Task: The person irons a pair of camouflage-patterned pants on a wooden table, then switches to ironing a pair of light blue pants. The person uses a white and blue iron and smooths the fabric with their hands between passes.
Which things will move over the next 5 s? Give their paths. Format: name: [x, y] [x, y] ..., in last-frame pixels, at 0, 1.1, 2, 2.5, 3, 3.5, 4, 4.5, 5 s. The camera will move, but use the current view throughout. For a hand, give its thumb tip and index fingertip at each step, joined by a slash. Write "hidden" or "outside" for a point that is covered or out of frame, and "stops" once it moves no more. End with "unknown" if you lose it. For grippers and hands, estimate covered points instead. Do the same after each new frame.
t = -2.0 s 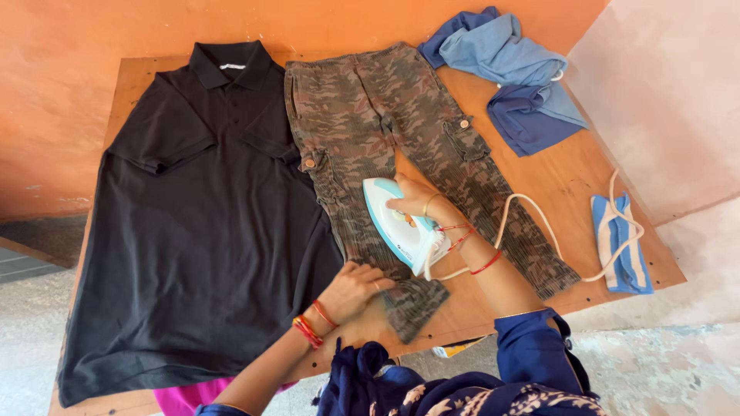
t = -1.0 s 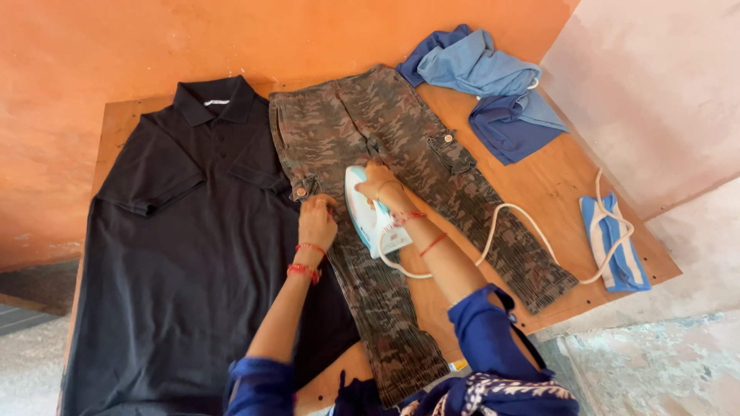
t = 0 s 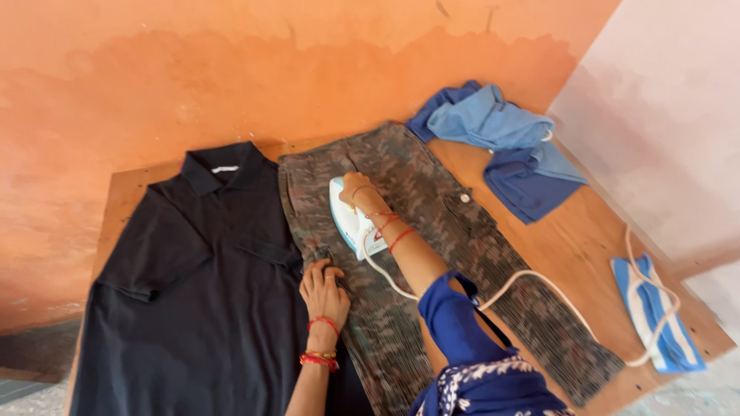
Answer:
white and blue iron: [354, 218] [458, 361] [542, 186] [540, 169] [540, 170] [506, 164] [409, 184] [408, 194] [419, 168]
camouflage pants: [395, 231] [405, 230] [412, 227] [428, 227] [448, 224] [451, 230] [453, 223] stops
left hand: [337, 290]/[339, 275] [324, 270]/[303, 259] [344, 175]/[342, 173] [455, 177]/[427, 164] [477, 191]/[461, 178] [413, 228]/[405, 204] [396, 223]/[397, 204] [396, 219]/[396, 218] [398, 223]/[395, 212]
right hand: [350, 195]/[351, 191] [440, 340]/[436, 317] [546, 179]/[560, 164] [546, 163]/[557, 149] [544, 164]/[554, 149] [507, 148]/[505, 133] [397, 171]/[392, 158] [398, 176]/[396, 167] [415, 146]/[417, 136]

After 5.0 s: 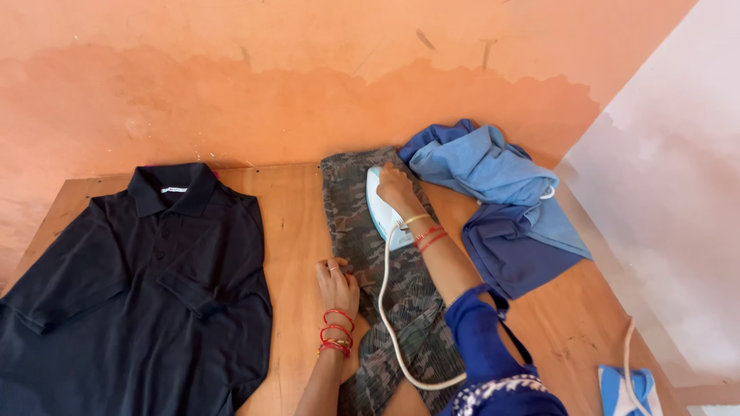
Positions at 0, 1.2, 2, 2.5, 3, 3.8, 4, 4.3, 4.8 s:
white and blue iron: [388, 208] [374, 227] [402, 296] [519, 362] outside [543, 374] [464, 352] [415, 299] [424, 355]
camouflage pants: [393, 280] [393, 280] [393, 280] [393, 280] [422, 321] [424, 317] [409, 312] stops
left hand: [345, 276]/[343, 264] [347, 275]/[341, 259] [343, 277]/[335, 266] [347, 268]/[341, 261] outside/[356, 400] [421, 349]/[429, 346] [374, 317]/[376, 303] [369, 313]/[367, 304] [361, 304]/[360, 291]
right hand: [386, 184]/[390, 172] [365, 210]/[371, 198] [391, 275]/[399, 260] [519, 349]/[534, 325] outside [546, 359]/[557, 327] [449, 334]/[460, 308] [398, 283]/[411, 265] [410, 343]/[417, 319]

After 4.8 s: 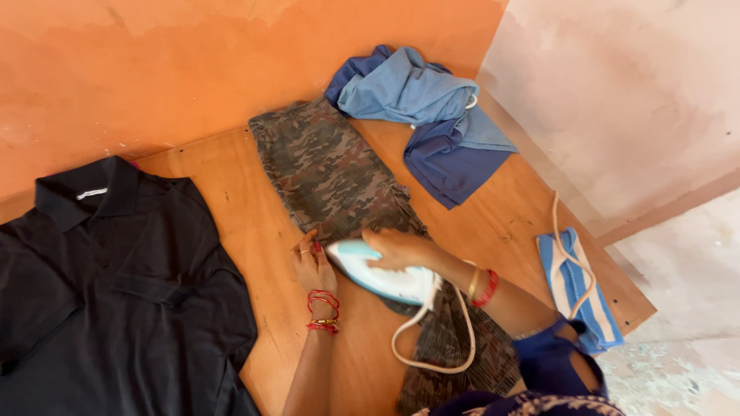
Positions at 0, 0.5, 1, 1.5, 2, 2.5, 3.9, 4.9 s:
white and blue iron: [385, 272] [382, 232] [348, 165] [345, 224] [389, 292] [364, 240] [423, 221] [425, 166]
camouflage pants: [370, 237] [370, 237] [370, 237] [370, 237] [370, 237] [370, 237] [360, 215] [300, 231]
left hand: [317, 245]/[313, 233] [337, 247]/[312, 234] [334, 251]/[307, 231] [316, 244]/[305, 232] [327, 246]/[303, 232] [317, 255]/[310, 231] [302, 170]/[275, 144] [219, 196]/[195, 164]
right hand: [370, 264]/[372, 244] [376, 216]/[382, 202] [337, 140]/[338, 136] [332, 208]/[340, 198] [373, 283]/[377, 258] [352, 222]/[364, 208] [421, 216]/[432, 209] [427, 168]/[441, 163]

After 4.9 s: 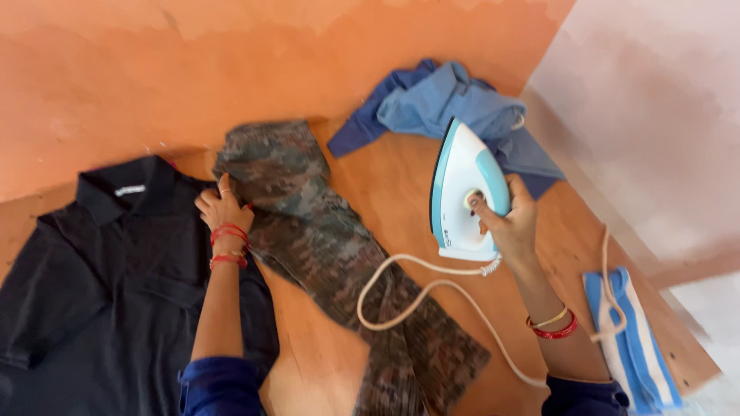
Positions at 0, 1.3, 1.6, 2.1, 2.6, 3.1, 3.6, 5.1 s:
white and blue iron: [468, 194] [473, 337] [388, 302] [382, 323] [476, 385] [514, 344] [522, 339] [378, 312]
camouflage pants: [327, 248] [334, 281] [328, 270] [328, 270] [328, 270] [328, 270] [328, 270] [319, 254]
left hand: [248, 206]/[227, 173] [390, 396]/[402, 401] [326, 324]/[336, 314] [297, 307]/[304, 290] [348, 309]/[352, 299] [419, 327]/[433, 321] [437, 329]/[457, 312] [244, 198]/[234, 192]
right hand: [470, 197]/[486, 192] [458, 329]/[468, 308] [375, 284]/[385, 259] [370, 308]/[373, 289] [458, 359]/[466, 338] [507, 329]/[524, 322] [519, 326]/[534, 305] [359, 298]/[362, 272]

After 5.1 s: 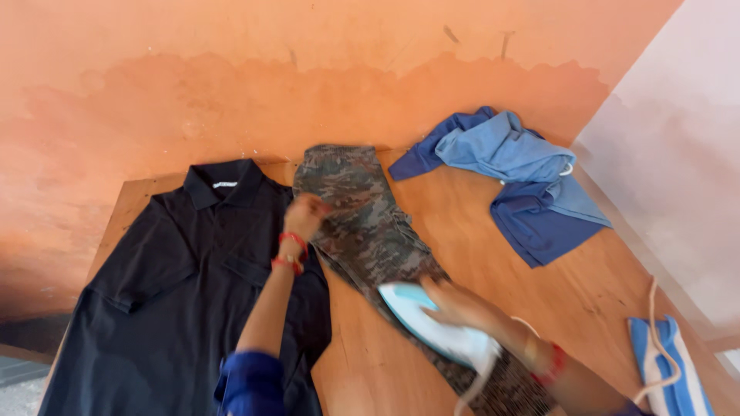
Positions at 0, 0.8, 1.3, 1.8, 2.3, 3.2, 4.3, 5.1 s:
white and blue iron: [438, 326] [398, 294] [394, 289] [365, 266] [387, 302] [422, 302] [352, 233] [453, 325]
camouflage pants: [387, 266] [375, 256] [369, 259] [366, 259] [365, 264] [378, 261] stops
left hand: [327, 211]/[319, 204] [312, 178]/[313, 153] [284, 204]/[269, 172] [298, 223]/[283, 189] [284, 221]/[260, 198] [341, 194]/[349, 184] [303, 215]/[299, 202] [310, 218]/[307, 208]
right hand: [421, 310]/[425, 287] [384, 287]/[392, 267] [382, 279]/[393, 260] [354, 258]/[361, 244] [373, 297]/[378, 275] [414, 291]/[424, 275] [343, 222]/[353, 207] [438, 308]/[443, 294]

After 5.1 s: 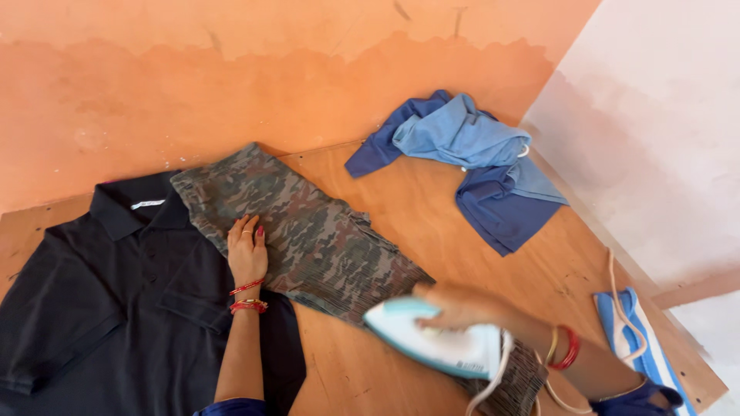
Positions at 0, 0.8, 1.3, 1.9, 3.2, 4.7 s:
white and blue iron: [437, 337] [454, 173] stops
camouflage pants: [347, 272] [347, 272] [347, 272] [315, 261] [158, 339] [206, 330]
left hand: [260, 230]/[255, 218] [262, 230]/[251, 215] [243, 235]/[225, 223] [234, 238]/[207, 228] outside outside/[238, 395]
right hand: [418, 319]/[420, 301] [459, 173]/[466, 167] [419, 198]/[427, 179] [282, 192]/[291, 177] [169, 224]/[168, 217] [307, 400]/[291, 357]

